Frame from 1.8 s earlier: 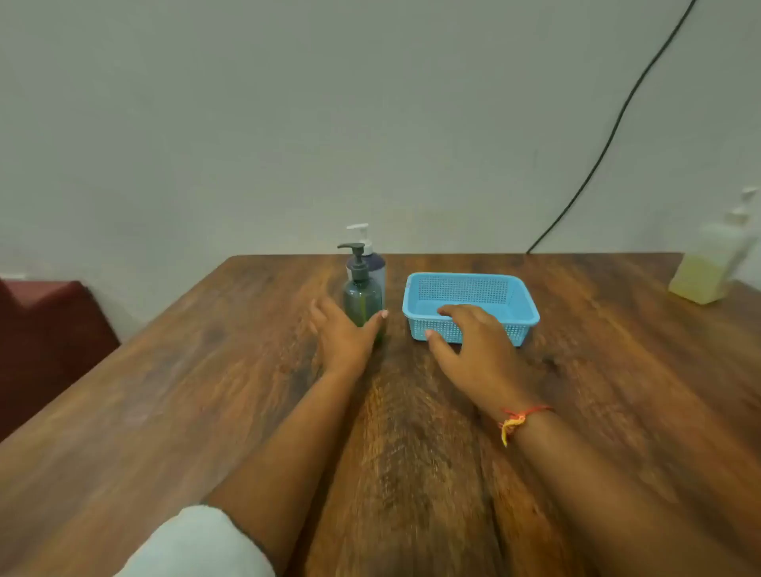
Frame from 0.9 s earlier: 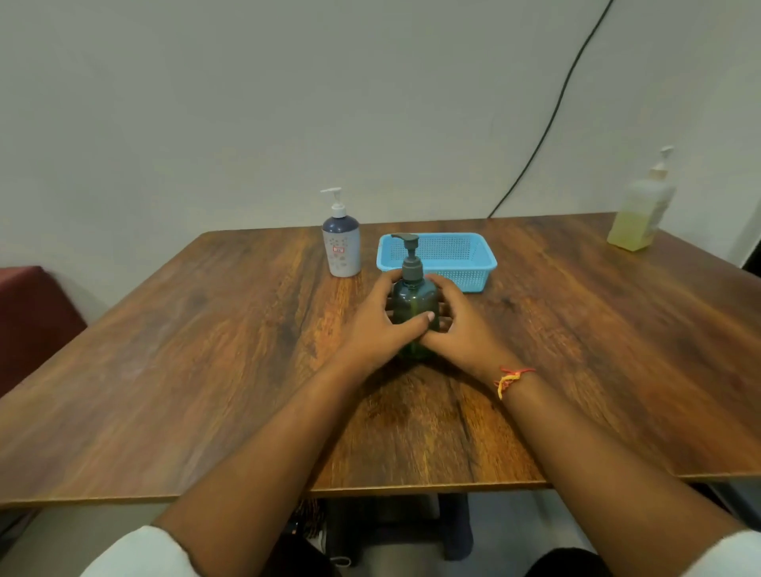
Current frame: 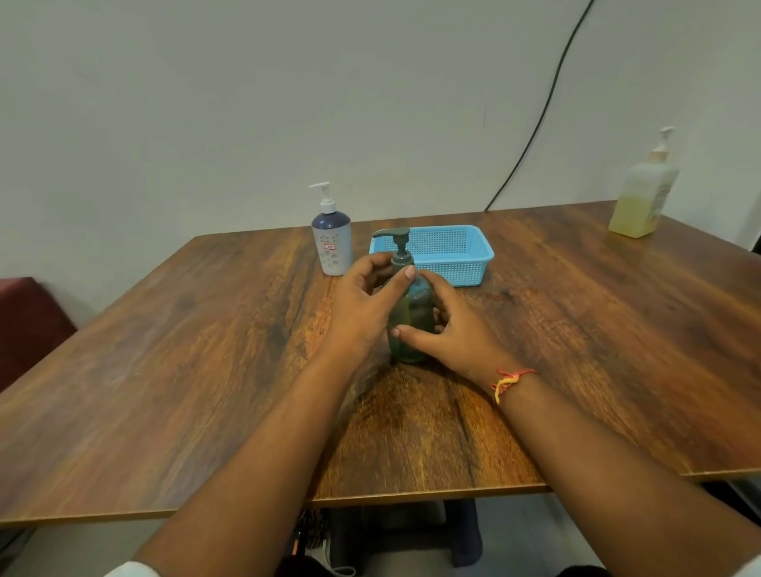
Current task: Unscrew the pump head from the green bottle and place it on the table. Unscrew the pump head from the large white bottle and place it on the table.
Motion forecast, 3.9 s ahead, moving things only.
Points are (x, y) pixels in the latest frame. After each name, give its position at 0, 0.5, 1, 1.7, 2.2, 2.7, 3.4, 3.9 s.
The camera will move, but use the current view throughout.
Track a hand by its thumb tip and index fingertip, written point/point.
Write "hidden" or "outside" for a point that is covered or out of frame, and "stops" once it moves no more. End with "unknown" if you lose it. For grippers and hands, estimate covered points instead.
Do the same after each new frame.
dark green pump head with yellow tube: (402, 257) (395, 259) (397, 254) (376, 218) (332, 189) (343, 264) (352, 315) (332, 339)
left hand: (407, 273)/(399, 258) (412, 273)/(396, 257) (420, 261)/(407, 246) (390, 216)/(385, 213) (341, 179)/(338, 184) (350, 278)/(336, 271) (359, 325)/(337, 297) (451, 285)/(445, 272)
right hand: (395, 330)/(412, 269) (394, 331)/(411, 266) (399, 329)/(415, 267) (394, 328)/(415, 271) (394, 330)/(413, 271) (397, 328)/(417, 270) (397, 327)/(420, 278) (461, 277)/(483, 252)

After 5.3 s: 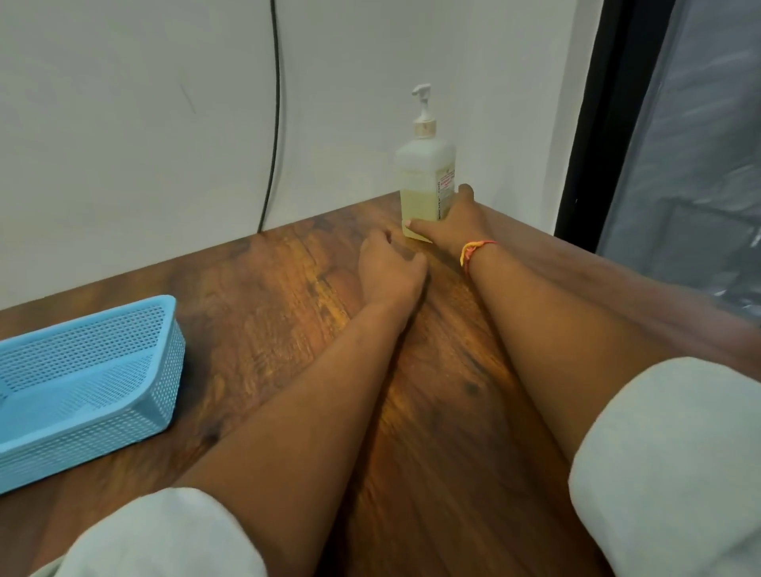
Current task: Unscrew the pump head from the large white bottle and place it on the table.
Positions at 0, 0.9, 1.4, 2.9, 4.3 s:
large white bottle: (426, 187) (312, 359) outside hidden hidden
white pump head with clear tube: (424, 123) (285, 216) hidden hidden hidden
left hand: (417, 255)/(386, 233) (320, 461)/(272, 410) outside unknown
right hand: (409, 224)/(448, 198) (292, 446)/(351, 344) unknown

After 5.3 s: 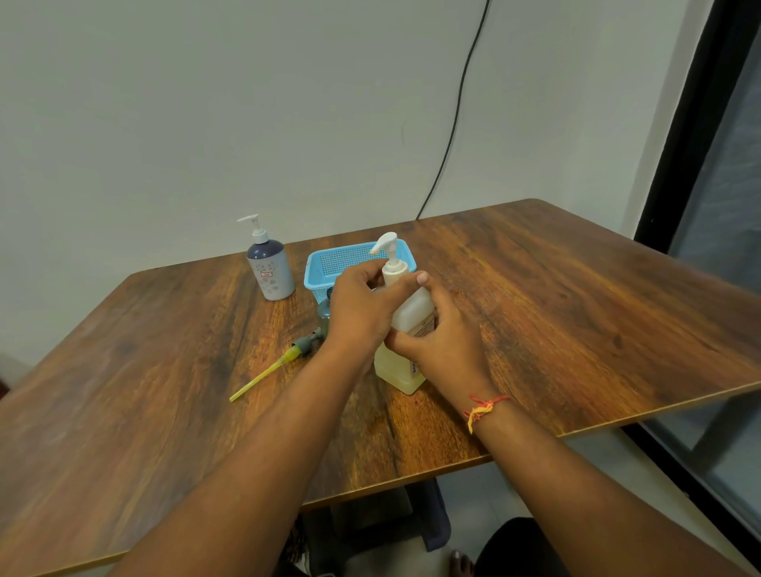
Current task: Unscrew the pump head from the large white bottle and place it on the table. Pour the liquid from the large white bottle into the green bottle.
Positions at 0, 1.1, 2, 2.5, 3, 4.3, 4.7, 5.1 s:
green translucent bottle: (325, 312) (325, 312) (325, 312) (325, 312) (325, 312) (325, 312) (350, 321) (354, 312)
large white bottle: (405, 334) (401, 333) (402, 333) (401, 334) (400, 334) (401, 332) (405, 318) (418, 279)
white pump head with clear tube: (394, 269) (381, 228) (304, 212) (244, 192) (263, 348) (312, 340) hidden hidden
left hand: (420, 271)/(407, 266) (386, 234)/(384, 228) (306, 205)/(304, 210) (238, 186)/(239, 190) (263, 336)/(271, 343) (351, 332)/(312, 294) (365, 316)/(331, 280) (372, 303)/(334, 267)
right hand: (384, 328)/(418, 270) (379, 326)/(414, 273) (381, 327)/(414, 272) (382, 329)/(415, 273) (380, 330)/(413, 275) (381, 332)/(413, 274) (383, 318)/(409, 259) (395, 299)/(413, 238)

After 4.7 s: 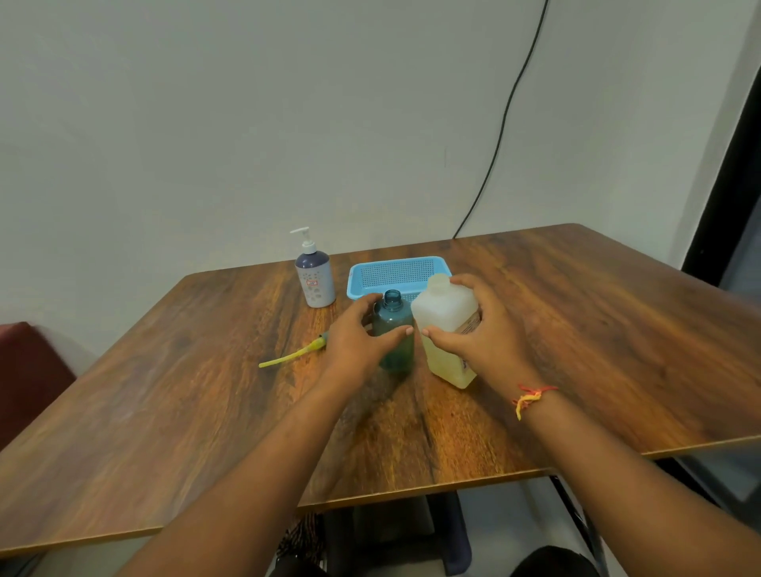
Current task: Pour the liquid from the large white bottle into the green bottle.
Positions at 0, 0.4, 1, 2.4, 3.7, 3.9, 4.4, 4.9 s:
large white bottle: (447, 332) (461, 295) (457, 277) (455, 267) (454, 264) stops
left hand: (408, 327)/(377, 291) (417, 315)/(381, 279) (418, 311)/(385, 276) stops
right hand: (426, 330)/(454, 276) (439, 313)/(459, 257) (452, 309)/(447, 252) (448, 292)/(436, 236) stops

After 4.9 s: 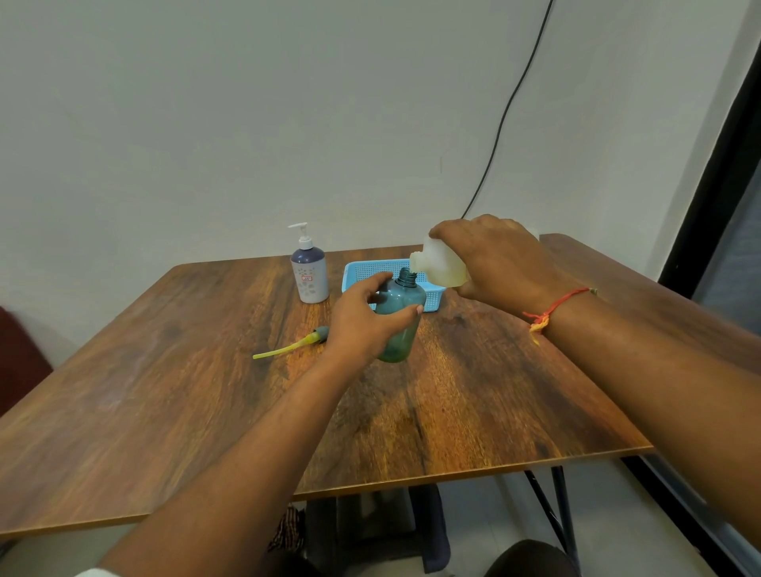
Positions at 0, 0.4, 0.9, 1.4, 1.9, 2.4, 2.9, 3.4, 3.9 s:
right hand: (446, 289)/(435, 233) (447, 285)/(436, 231) (445, 284)/(434, 229) (443, 283)/(434, 226) (447, 279)/(434, 226) (450, 278)/(435, 225) (451, 275)/(435, 223) stops

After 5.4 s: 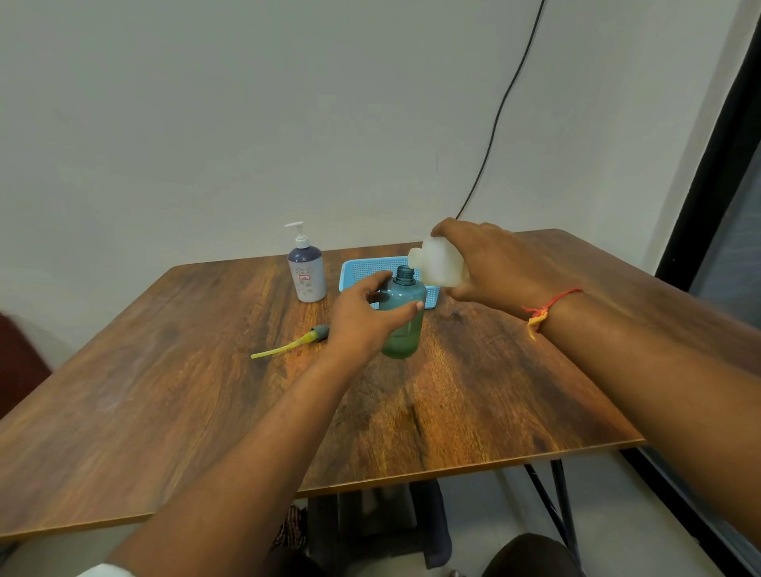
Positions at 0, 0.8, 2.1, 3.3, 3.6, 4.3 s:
green translucent bottle: (402, 314) (406, 328) (406, 324) (406, 325) (406, 328) (388, 344)
large white bottle: (449, 263) (453, 277) (453, 266) (452, 266) (451, 276) (444, 315)
left hand: (417, 303)/(386, 271) (421, 316)/(396, 286) (421, 311)/(393, 280) (422, 312)/(392, 282) (421, 317)/(394, 285) (398, 335)/(374, 305)
right hand: (443, 289)/(435, 235) (442, 308)/(444, 254) (451, 287)/(431, 239) (450, 286)/(431, 239) (444, 304)/(437, 251) (427, 309)/(460, 276)

